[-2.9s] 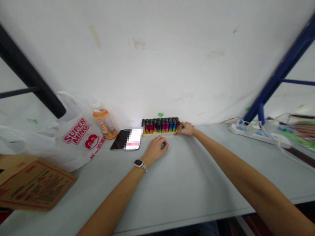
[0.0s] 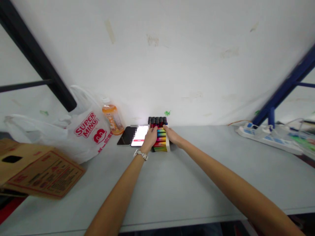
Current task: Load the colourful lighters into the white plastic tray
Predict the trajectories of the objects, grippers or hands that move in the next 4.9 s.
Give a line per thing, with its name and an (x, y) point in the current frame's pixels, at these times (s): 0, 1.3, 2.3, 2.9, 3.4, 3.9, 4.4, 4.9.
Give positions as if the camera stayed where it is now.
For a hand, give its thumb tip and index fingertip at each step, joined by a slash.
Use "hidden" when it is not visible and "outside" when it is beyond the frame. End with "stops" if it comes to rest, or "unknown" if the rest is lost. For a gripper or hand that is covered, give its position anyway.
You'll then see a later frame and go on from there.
white plastic lighter tray: (167, 140) hidden (182, 138) (187, 135) (187, 136) (192, 134) (194, 133) (184, 127)
bunch of colourful lighters: (160, 140) (167, 141) (171, 143) (171, 145) (169, 146) stops
left hand: (156, 126)/(159, 130) (159, 128)/(160, 132) (168, 133)/(167, 134) (174, 136)/(174, 136) (186, 149)/(185, 143) (184, 148)/(186, 145) (186, 146)/(184, 137) (185, 146)/(183, 139)

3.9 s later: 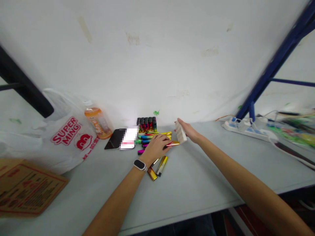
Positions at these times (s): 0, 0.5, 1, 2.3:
white plastic lighter tray: (181, 132) (182, 131) (173, 126) (166, 128)
left hand: (172, 147)/(174, 144) (174, 145)/(173, 136) (173, 145)/(172, 138) (157, 138)/(156, 136)
right hand: (178, 119)/(174, 125) (181, 122)/(180, 119) (177, 121)/(181, 120) (172, 130)/(174, 125)

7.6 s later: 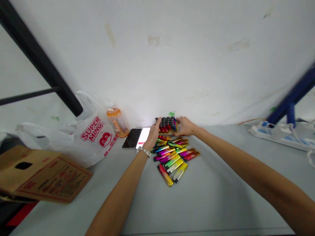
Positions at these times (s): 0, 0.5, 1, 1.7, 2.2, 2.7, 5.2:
white plastic lighter tray: (167, 131) (198, 140) (210, 145) (211, 136) (220, 139) (213, 141) (219, 135)
bunch of colourful lighters: (167, 125) (197, 131) (208, 136) (205, 129) (209, 142) (203, 145) (203, 153)
right hand: (174, 134)/(176, 126) (206, 144)/(206, 134) (216, 150)/(215, 127) (215, 134)/(214, 122) (210, 126)/(204, 132) (200, 127)/(198, 137) (213, 122)/(206, 128)

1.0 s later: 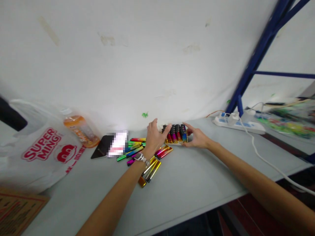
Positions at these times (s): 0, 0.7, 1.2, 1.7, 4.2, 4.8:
white plastic lighter tray: (176, 141) (177, 133) (185, 134) (181, 136) (184, 131) (184, 132)
bunch of colourful lighters: (176, 133) (173, 127) (178, 138) (174, 142) (174, 149) (174, 150)
left hand: (172, 126)/(163, 119) (178, 126)/(172, 118) (171, 125)/(169, 127) (168, 131)/(166, 130) (182, 141)/(179, 138) (184, 142)/(181, 138)
right hand: (183, 145)/(182, 124) (179, 130)/(180, 119) (176, 124)/(173, 129) (169, 125)/(169, 135) (179, 120)/(175, 125) (179, 121)/(176, 126)

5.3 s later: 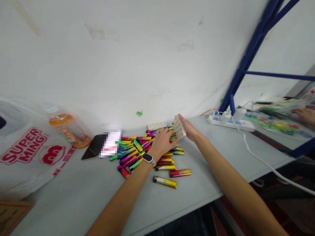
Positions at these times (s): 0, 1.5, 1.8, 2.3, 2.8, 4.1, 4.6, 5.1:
white plastic lighter tray: (179, 128) (140, 132) (138, 132) (131, 132) stops
bunch of colourful lighters: (168, 149) (162, 155) (162, 155) hidden hidden hidden hidden hidden
left hand: (178, 140)/(174, 135) (131, 136)/(132, 130) (133, 135)/(134, 133) (152, 132)/(151, 135) (154, 132)/(154, 134) (149, 132)/(154, 133) (150, 136)/(149, 134) (128, 142)/(133, 139)
right hand: (178, 114)/(173, 120) (147, 133)/(147, 132) (144, 136)/(147, 137) (169, 128)/(168, 125) (167, 129)/(167, 128) (161, 127)/(159, 128) (156, 130)/(156, 132) (146, 137)/(147, 136)

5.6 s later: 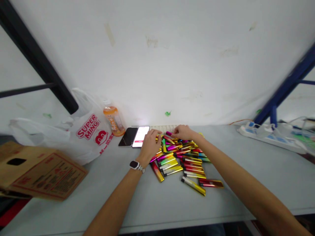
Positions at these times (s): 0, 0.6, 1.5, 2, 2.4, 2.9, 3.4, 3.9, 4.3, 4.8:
pink and gold lighter: (170, 134) (172, 134) (172, 131) (181, 133) (181, 135) (180, 136) (179, 137) (179, 136) (180, 136) (182, 132)
left hand: (160, 136)/(163, 135) (171, 133)/(171, 134) (172, 133)/(172, 131) (171, 137)/(174, 134) (173, 140)/(176, 141) (174, 142)/(177, 143) stops
right hand: (172, 136)/(176, 138) (172, 139)/(173, 141) (173, 130)/(167, 128) (177, 130)/(176, 139) (177, 134)/(177, 143) (177, 135)/(177, 143) (177, 135)/(177, 143) (177, 135)/(177, 143) (177, 136)/(177, 144) (176, 131)/(176, 132)

